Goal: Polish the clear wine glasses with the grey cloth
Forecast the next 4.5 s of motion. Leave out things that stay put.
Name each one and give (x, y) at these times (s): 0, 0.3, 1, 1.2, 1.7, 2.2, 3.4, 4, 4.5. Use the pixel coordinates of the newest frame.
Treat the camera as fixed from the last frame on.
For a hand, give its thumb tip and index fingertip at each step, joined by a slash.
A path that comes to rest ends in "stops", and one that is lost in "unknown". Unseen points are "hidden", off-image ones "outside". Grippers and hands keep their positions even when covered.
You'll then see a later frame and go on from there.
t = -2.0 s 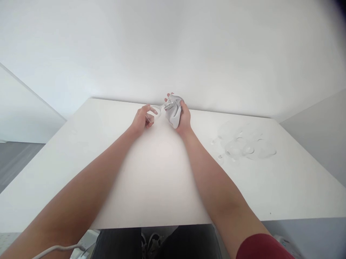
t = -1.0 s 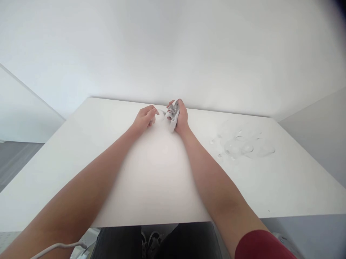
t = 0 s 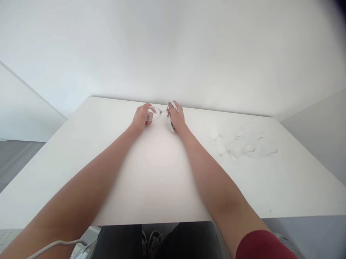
clear wine glass: (157, 113) (157, 113) (154, 108) (154, 109) (152, 109) (154, 110) (155, 110) (153, 110) (149, 106)
left hand: (150, 104)/(153, 114) (150, 103)/(154, 114) (145, 100)/(151, 111) (145, 100)/(150, 112) (142, 99)/(147, 112) (143, 100)/(148, 112) (145, 100)/(149, 113) (142, 99)/(147, 113) (138, 97)/(146, 110)
right hand: (169, 101)/(169, 110) (171, 100)/(170, 105) (178, 100)/(173, 102) (174, 101)/(174, 102) (175, 100)/(173, 106) (174, 102)/(175, 104) (174, 103)/(174, 106) (172, 104)/(173, 106) (168, 108)/(169, 106)

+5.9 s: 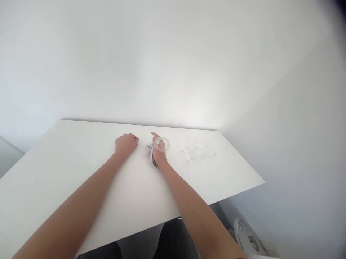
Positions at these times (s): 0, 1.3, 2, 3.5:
grey cloth: (151, 153) (175, 186) (174, 181) (167, 190)
clear wine glass: (161, 145) (184, 162) (182, 155) (182, 155)
right hand: (155, 136)/(152, 134) (173, 166)/(176, 168) (173, 176)/(172, 168) (166, 184)/(167, 191)

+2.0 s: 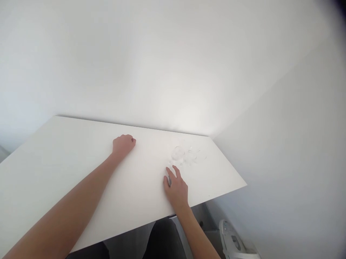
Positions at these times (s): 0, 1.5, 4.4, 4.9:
grey cloth: (169, 181) (160, 190) (154, 173) (154, 173)
right hand: (167, 177)/(167, 169) (160, 184)/(161, 190) (133, 192)/(130, 189) (131, 193)/(129, 189)

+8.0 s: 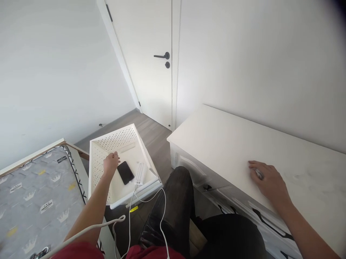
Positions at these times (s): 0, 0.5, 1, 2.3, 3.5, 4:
clear wine glass: hidden hidden (329, 174) (309, 166) (221, 130) (220, 129)
clear wine glass: hidden hidden hidden (338, 178) (236, 135) (236, 134)
clear wine glass: hidden hidden outside outside (251, 128) (251, 126)
left hand: (117, 152)/(119, 156) (195, 157)/(193, 155) (281, 182)/(280, 166) (316, 183)/(321, 174) (226, 136)/(223, 129) (225, 138)/(221, 130)
right hand: (254, 170)/(250, 168) (308, 202)/(299, 197) outside (332, 188)/(324, 180) (234, 143)/(229, 137) (241, 150)/(237, 143)

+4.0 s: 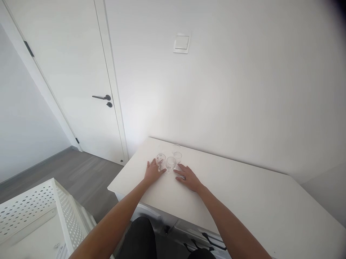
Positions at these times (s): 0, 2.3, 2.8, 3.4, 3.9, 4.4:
left hand: (165, 169)/(162, 161) outside outside outside outside outside
right hand: (176, 178)/(174, 171) outside unknown

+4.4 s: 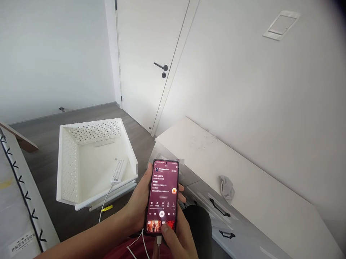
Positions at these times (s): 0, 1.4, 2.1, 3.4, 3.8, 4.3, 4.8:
left hand: (154, 165)/(181, 189) (167, 179)/(180, 188) (154, 165)/(181, 189) (171, 189)/(161, 170) (170, 187)/(167, 181) (163, 182)/(158, 174) (157, 164)/(173, 169)
right hand: (167, 220)/(167, 194) (164, 223)/(166, 198) (165, 224)/(165, 199) (166, 222)/(165, 197) (165, 225)/(164, 196) (167, 223)/(164, 198) (166, 220)/(160, 198)

